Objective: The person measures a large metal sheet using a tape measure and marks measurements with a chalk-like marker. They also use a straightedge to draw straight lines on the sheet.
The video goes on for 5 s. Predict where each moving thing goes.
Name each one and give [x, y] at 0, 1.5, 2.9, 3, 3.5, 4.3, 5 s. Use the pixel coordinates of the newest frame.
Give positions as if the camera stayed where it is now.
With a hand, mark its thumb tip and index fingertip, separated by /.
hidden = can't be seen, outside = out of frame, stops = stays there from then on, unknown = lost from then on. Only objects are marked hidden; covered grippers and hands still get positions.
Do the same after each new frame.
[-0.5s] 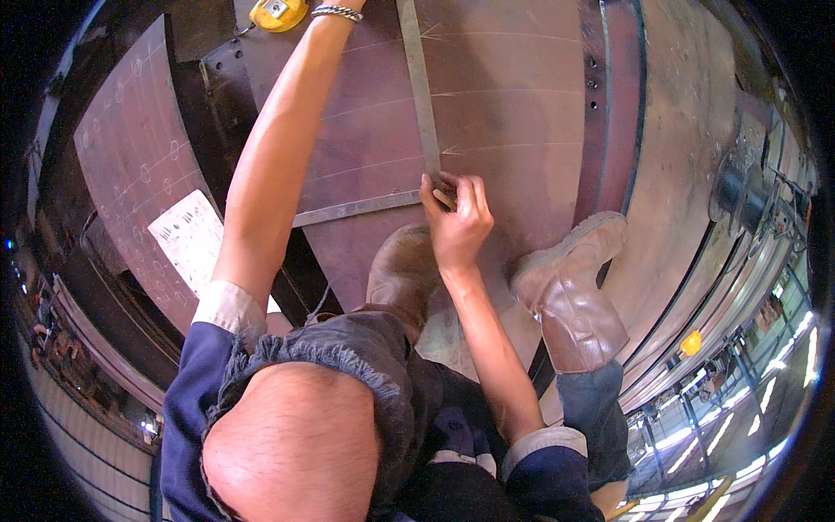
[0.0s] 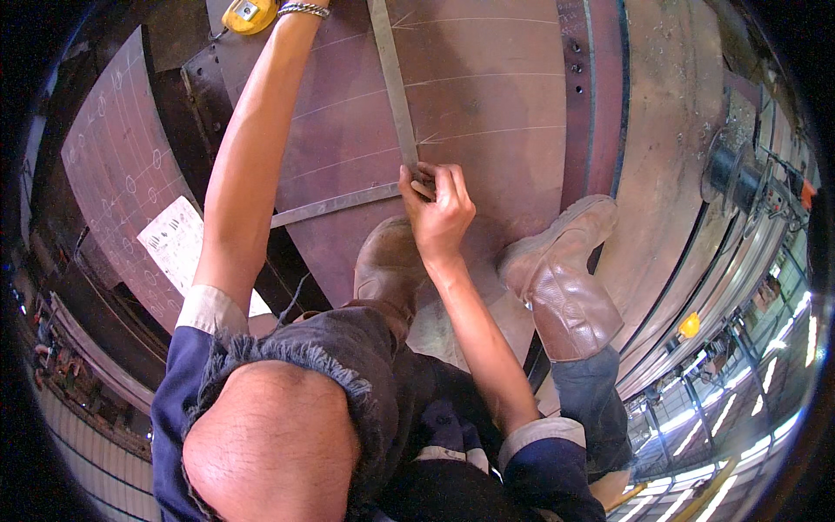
left hand: outside outside outside outside outside [369, 14]/outside [371, 11]/outside

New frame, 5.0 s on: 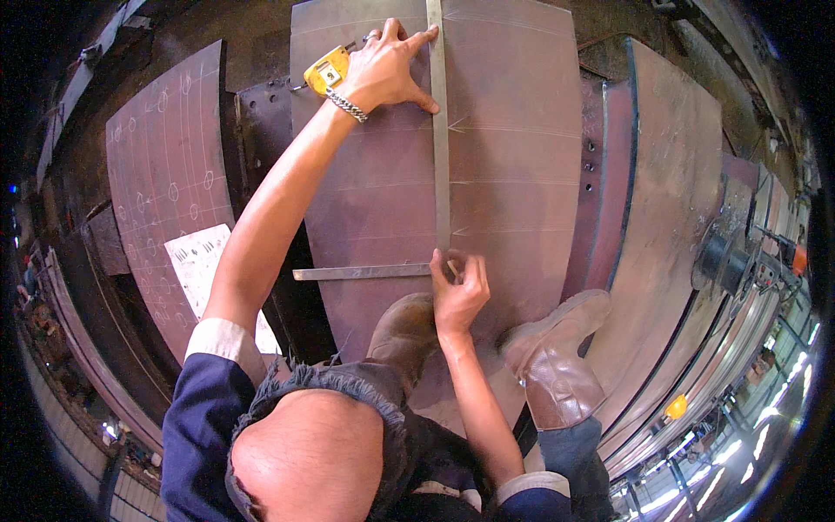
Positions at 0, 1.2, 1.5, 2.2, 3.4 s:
white chalk marker: [454, 268] outside outside [445, 3] [706, 304]
left hand: [431, 105]/[435, 28] [434, 112]/[436, 31] [434, 113]/[430, 34] [434, 109]/[429, 35] [433, 168]/[434, 127]
right hand: [440, 254]/[453, 258] outside/[469, 2] [451, 7]/[455, 5] [442, 16]/[450, 18] [687, 303]/[697, 294]

